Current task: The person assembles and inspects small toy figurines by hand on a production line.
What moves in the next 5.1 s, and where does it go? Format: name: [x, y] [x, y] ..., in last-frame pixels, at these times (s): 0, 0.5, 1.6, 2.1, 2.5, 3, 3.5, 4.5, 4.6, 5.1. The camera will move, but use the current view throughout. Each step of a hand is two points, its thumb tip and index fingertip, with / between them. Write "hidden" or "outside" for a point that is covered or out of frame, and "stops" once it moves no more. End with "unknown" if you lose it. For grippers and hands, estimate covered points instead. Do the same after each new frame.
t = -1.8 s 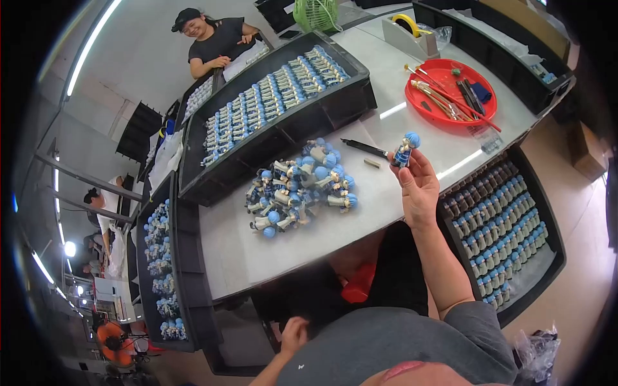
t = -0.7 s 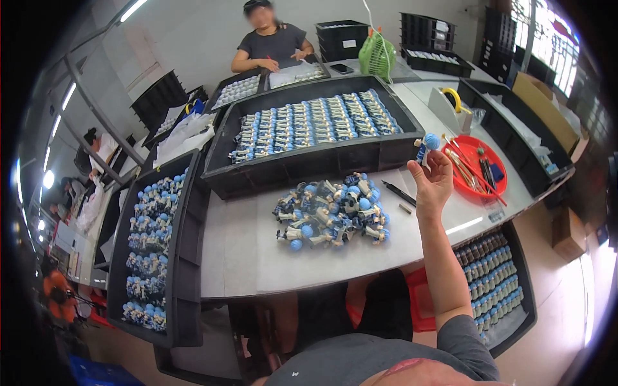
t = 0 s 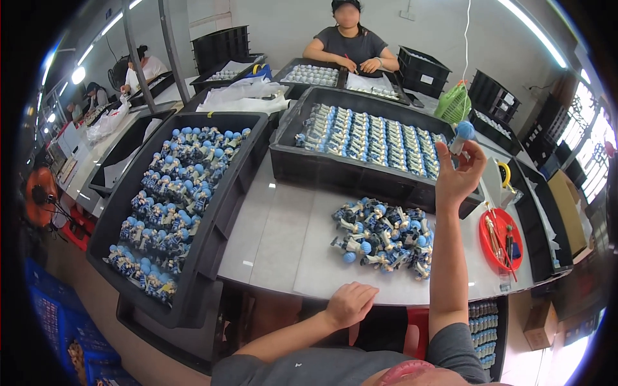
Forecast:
blue-haired toy figurine: [462, 137] [437, 119] [385, 113] [299, 168] [252, 179] [350, 199] [370, 198] [395, 190] [404, 188] [408, 200]
left hand: [372, 297]/[377, 291] [372, 306]/[377, 296] [378, 302]/[375, 296] [375, 291]/[372, 291] [376, 296]/[372, 297] [370, 305]/[373, 300] [137, 267]/[137, 257] [171, 228]/[173, 215] [192, 224]/[194, 211] [211, 239]/[217, 223]
right hand: [440, 144]/[466, 142] [413, 123]/[440, 122] [364, 126]/[388, 117] [288, 204]/[304, 170] [254, 226]/[260, 182] [340, 213]/[340, 190] [361, 211]/[359, 188] [382, 203]/[383, 178] [391, 202]/[395, 178] [397, 211]/[402, 188]

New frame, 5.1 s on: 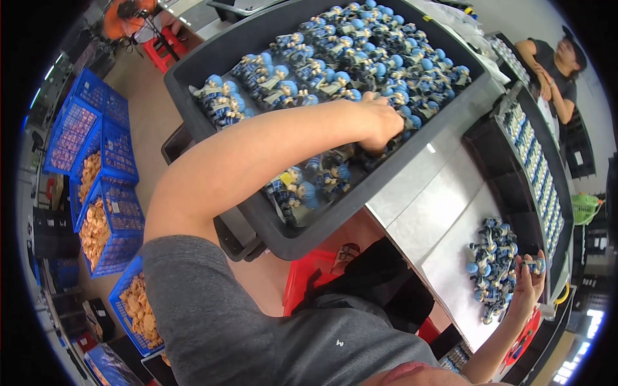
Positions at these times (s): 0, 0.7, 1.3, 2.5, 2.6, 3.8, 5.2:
blue-haired toy figurine: [535, 265] [516, 337] [502, 354] stops
blue-haired toy figurine: hidden [550, 224] [507, 344] [504, 347] [503, 347] hidden [507, 338]
small yellow tape piece: hidden [553, 208] hidden hidden hidden hidden [461, 377]
left hand: [380, 149]/[393, 135] [557, 220]/[555, 197] [505, 345]/[512, 339] [505, 345]/[508, 338] [505, 345]/[508, 338] [500, 349]/[504, 341] [509, 336]/[514, 331]
right hand: [527, 268]/[540, 253] [520, 338]/[520, 327] [501, 352]/[508, 347] [496, 352]/[503, 354] [496, 353]/[503, 354] [496, 349]/[499, 349] [460, 377]/[462, 383]

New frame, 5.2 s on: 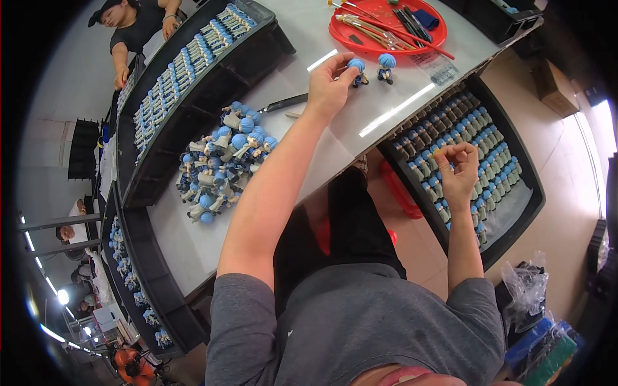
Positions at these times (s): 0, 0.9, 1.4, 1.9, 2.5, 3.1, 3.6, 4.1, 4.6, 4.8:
blue-haired toy figurine: [385, 68] [385, 68] [385, 68] [385, 68] [385, 68] [385, 68] [385, 68] [385, 68] [379, 61] [375, 58]
blue-haired toy figurine: [357, 72] [360, 71] [360, 71] [360, 71] [360, 71] [360, 71] [360, 71] [360, 71] [381, 76] [375, 72]
small yellow tape piece: [437, 152] [439, 144] [426, 124] [418, 114] [430, 82] [421, 98] [414, 110] stops
left hand: [355, 70]/[353, 56] [346, 70]/[339, 56] [305, 176]/[309, 162] [266, 212]/[268, 205] [247, 230]/[247, 226] [246, 232]/[246, 227] [247, 233]/[248, 229] [242, 226]/[244, 223] [227, 238]/[226, 235] [228, 236]/[226, 234]
right hand: [437, 154]/[453, 148] [430, 152]/[443, 143] [427, 115]/[438, 105] [415, 103]/[431, 93] [439, 80]/[441, 77] [418, 102]/[419, 95] [431, 107]/[422, 97] [409, 68]/[403, 57] [401, 63]/[375, 47] [393, 59]/[370, 46]

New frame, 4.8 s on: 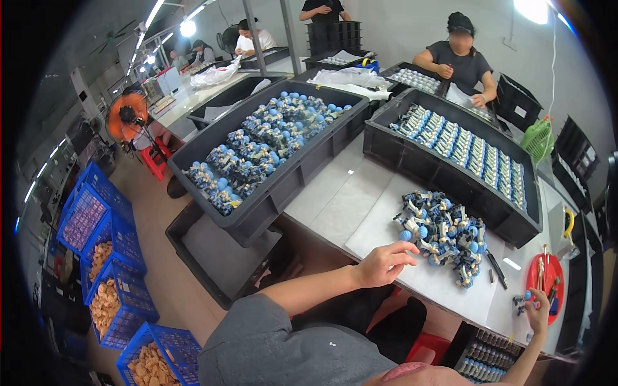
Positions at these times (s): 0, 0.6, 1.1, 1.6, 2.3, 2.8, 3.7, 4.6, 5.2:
blue-haired toy figurine: [526, 298] [523, 299] [535, 295] [560, 256] [546, 233] [551, 230] [556, 268] [525, 300] [520, 303]
blue-haired toy figurine: [519, 304] [517, 304] [529, 295] [554, 252] [550, 238] [547, 230] [553, 263] [520, 295] [520, 294]
left hand: [404, 263]/[412, 264] [396, 259]/[405, 260] [367, 227]/[375, 226] [352, 224]/[359, 220] [348, 236]/[354, 233] [350, 235]/[356, 232] [350, 229]/[356, 228] [359, 223]/[364, 221] [380, 223]/[389, 218]
right hand: [529, 308]/[532, 291] [525, 309]/[529, 292] [535, 298]/[540, 286] [561, 250]/[563, 246] [549, 225]/[553, 228] [552, 224]/[554, 229] [557, 269]/[560, 258] [522, 302]/[523, 287] [529, 301]/[533, 287]

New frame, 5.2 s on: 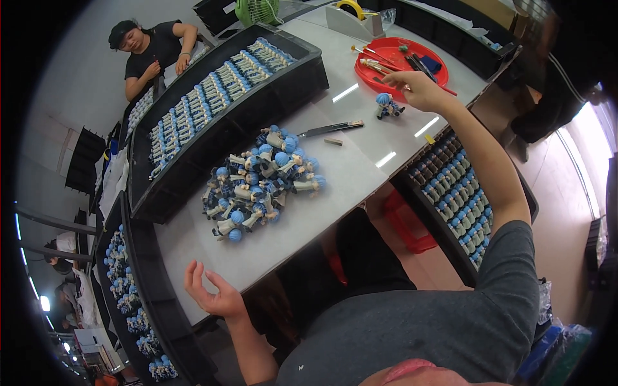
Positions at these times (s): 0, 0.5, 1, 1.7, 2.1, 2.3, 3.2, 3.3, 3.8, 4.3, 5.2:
blue-haired toy figurine: [383, 105] [381, 108] [382, 109] [388, 112] [389, 113] [390, 112] hidden hidden hidden hidden [522, 184]
left hand: [208, 269]/[202, 261] [381, 104]/[375, 92] [384, 107]/[378, 97] [385, 113]/[380, 103] [385, 112]/[379, 103] [386, 112]/[379, 102] [327, 226]/[327, 222] stops
right hand: [400, 96]/[386, 85] [397, 114]/[396, 102] [402, 118]/[400, 106] [424, 131]/[415, 121] [420, 135]/[411, 122] [412, 139]/[401, 125] [359, 195]/[354, 190] [358, 195]/[352, 189] [342, 119]/[379, 111] [371, 91]/[369, 87] [305, 180]/[301, 167]

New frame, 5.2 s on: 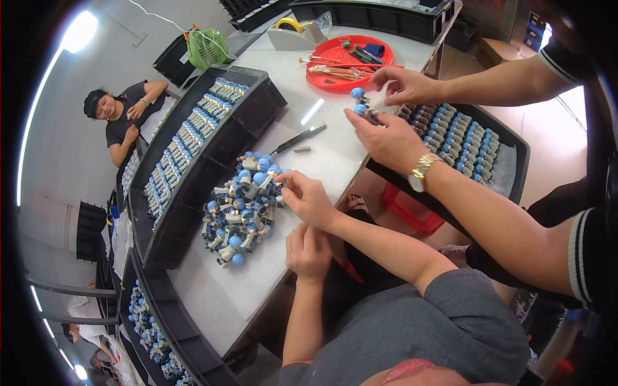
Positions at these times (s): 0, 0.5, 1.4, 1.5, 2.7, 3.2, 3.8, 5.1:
right hand: [285, 190]/[278, 180] [283, 190]/[277, 184] [326, 148]/[332, 125] [337, 138]/[348, 113] [311, 166]/[307, 160] [311, 172]/[308, 168] [311, 173]/[309, 168] [336, 100]/[316, 98]

